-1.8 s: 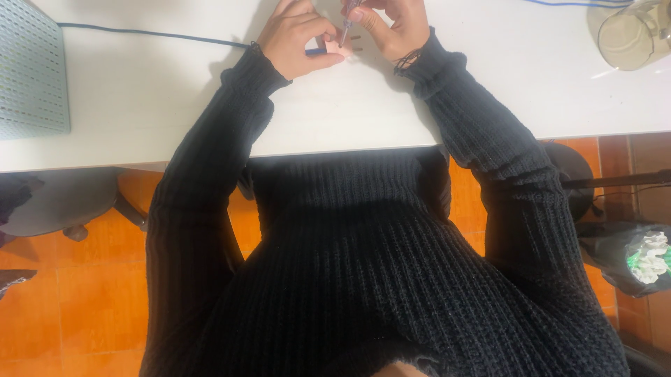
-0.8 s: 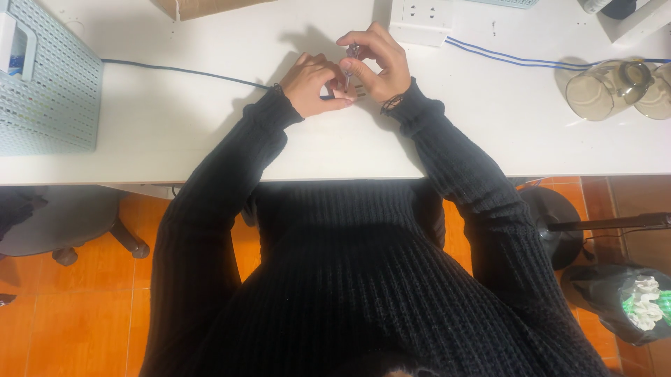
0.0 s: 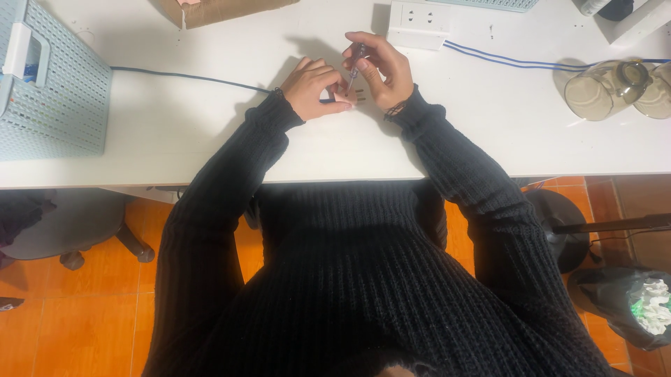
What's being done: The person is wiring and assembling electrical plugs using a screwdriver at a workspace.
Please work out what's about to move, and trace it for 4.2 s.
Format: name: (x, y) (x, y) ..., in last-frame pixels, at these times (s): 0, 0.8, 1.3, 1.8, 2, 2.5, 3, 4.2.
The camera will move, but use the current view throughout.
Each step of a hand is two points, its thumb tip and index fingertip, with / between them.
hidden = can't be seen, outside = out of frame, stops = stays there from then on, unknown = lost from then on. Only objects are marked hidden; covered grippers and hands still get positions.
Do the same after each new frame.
right hand: (358, 59)/(349, 38) (353, 64)/(347, 38) (353, 64)/(348, 40) (349, 68)/(345, 46) (356, 65)/(350, 40) (353, 67)/(346, 43) (346, 70)/(342, 49) (343, 70)/(341, 47)

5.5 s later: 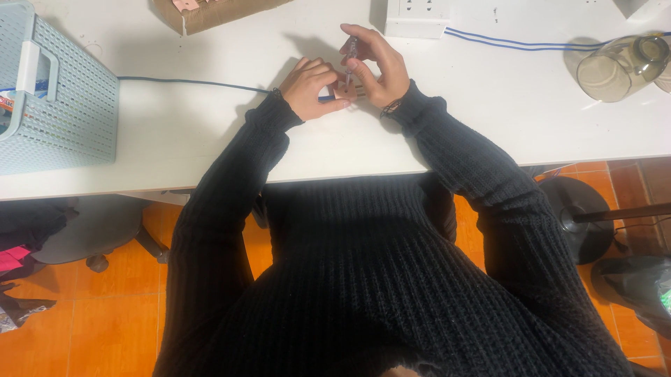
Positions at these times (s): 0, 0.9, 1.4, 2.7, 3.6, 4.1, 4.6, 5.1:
clear-handled screwdriver: (351, 57) (351, 56) (349, 58) (388, 32) (375, 94) (358, 92) (366, 61) (364, 82)
pink two-pin plug with blue cord: (345, 91) (345, 92) (345, 90) (346, 86) (322, 63) (306, 48) (319, 65) (340, 81)
left hand: (349, 104)/(335, 93) (349, 103)/(335, 94) (348, 101)/(336, 95) (331, 78)/(345, 83) unknown
right hand: (350, 59)/(344, 31) (349, 59)/(341, 33) (343, 61)/(340, 37) (374, 35)/outside (353, 99)/(348, 97) (337, 95)/(336, 92) (363, 61)/(342, 56) (335, 95)/(343, 75)

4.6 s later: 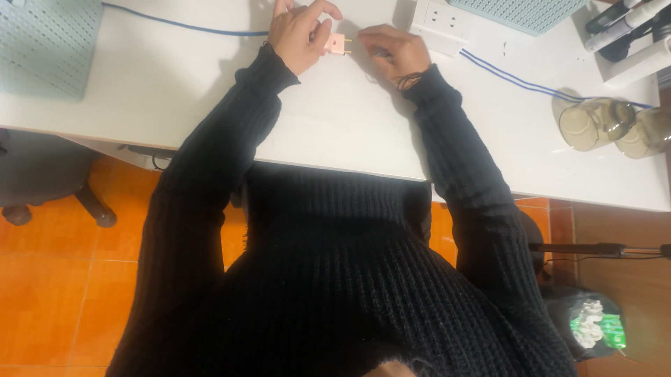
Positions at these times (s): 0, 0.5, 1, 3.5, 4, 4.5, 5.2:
clear-handled screwdriver: (382, 52) (376, 73) (377, 75) (383, 55) (377, 57) stops
pink two-pin plug with blue cord: (334, 44) (352, 66) (356, 75) (352, 81) stops
pink plug cover: hidden (354, 65) (358, 74) (387, 65) stops
left hand: (321, 20)/(338, 20) (343, 43)/(350, 45) (353, 79)/(357, 59) (357, 89)/(353, 79) stops
right hand: (378, 52)/(358, 41) (345, 78)/(357, 60) (356, 87)/(362, 70) (388, 38)/(383, 46) (378, 43)/(388, 47) (371, 41)/(386, 44) (372, 41)/(379, 50)

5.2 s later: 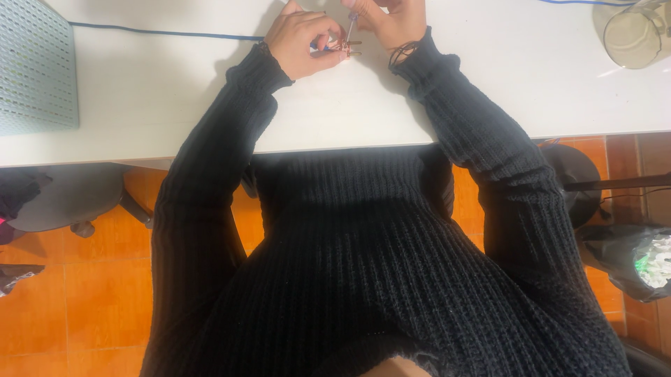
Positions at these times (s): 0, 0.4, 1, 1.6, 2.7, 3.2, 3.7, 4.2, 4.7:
clear-handled screwdriver: (353, 17) (352, 16) (354, 7) outside outside outside outside (366, 15) (362, 27)
left hand: (347, 53)/(336, 46) (347, 54)/(338, 48) (345, 54)/(338, 46) (346, 54)/(337, 45) (345, 53)/(336, 45) (339, 18)/(336, 16) (333, 42)/(330, 30) (336, 52)/(334, 49) (339, 55)/(334, 55)
right hand: outside/(358, 6) outside/(356, 9) outside outside outside unknown

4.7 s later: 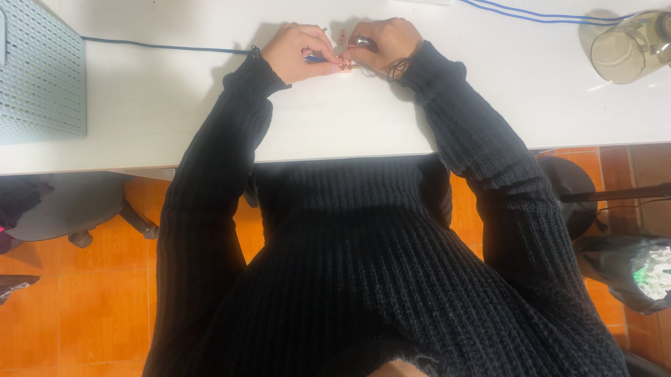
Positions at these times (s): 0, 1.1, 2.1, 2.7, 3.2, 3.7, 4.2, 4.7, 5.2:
right hand: (343, 55)/(353, 47) (343, 55)/(344, 50) (347, 55)/(345, 55) (346, 55)/(345, 53) (343, 55)/(351, 51) (340, 60)/(351, 48) (338, 65)/(346, 56) stops

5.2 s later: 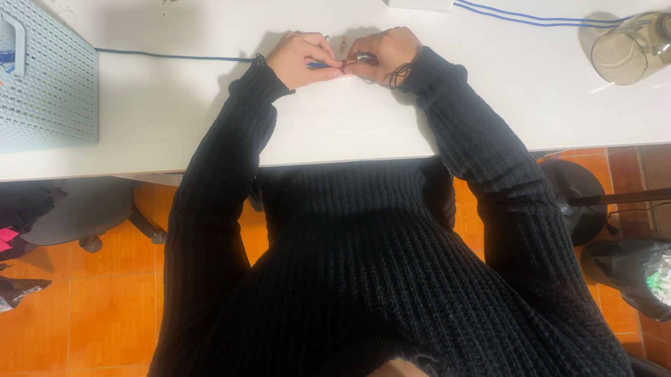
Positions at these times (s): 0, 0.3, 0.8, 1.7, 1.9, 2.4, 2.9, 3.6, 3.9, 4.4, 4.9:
left hand: (342, 74)/(342, 69) (341, 73)/(342, 69) (341, 73)/(342, 68) (341, 72)/(343, 67) (341, 73)/(342, 68) (341, 73)/(343, 67) (344, 73)/(344, 67) (345, 74)/(344, 69) (344, 73)/(344, 70) (343, 75)/(341, 70) (337, 61)/(332, 53)
right hand: (345, 70)/(352, 64) (344, 72)/(346, 65) (345, 72)/(349, 66) (343, 73)/(350, 62) (347, 71)/(349, 66) (347, 71)/(347, 68) (353, 63)/(357, 46) (348, 63)/(347, 62) (344, 64)/(355, 57) stops

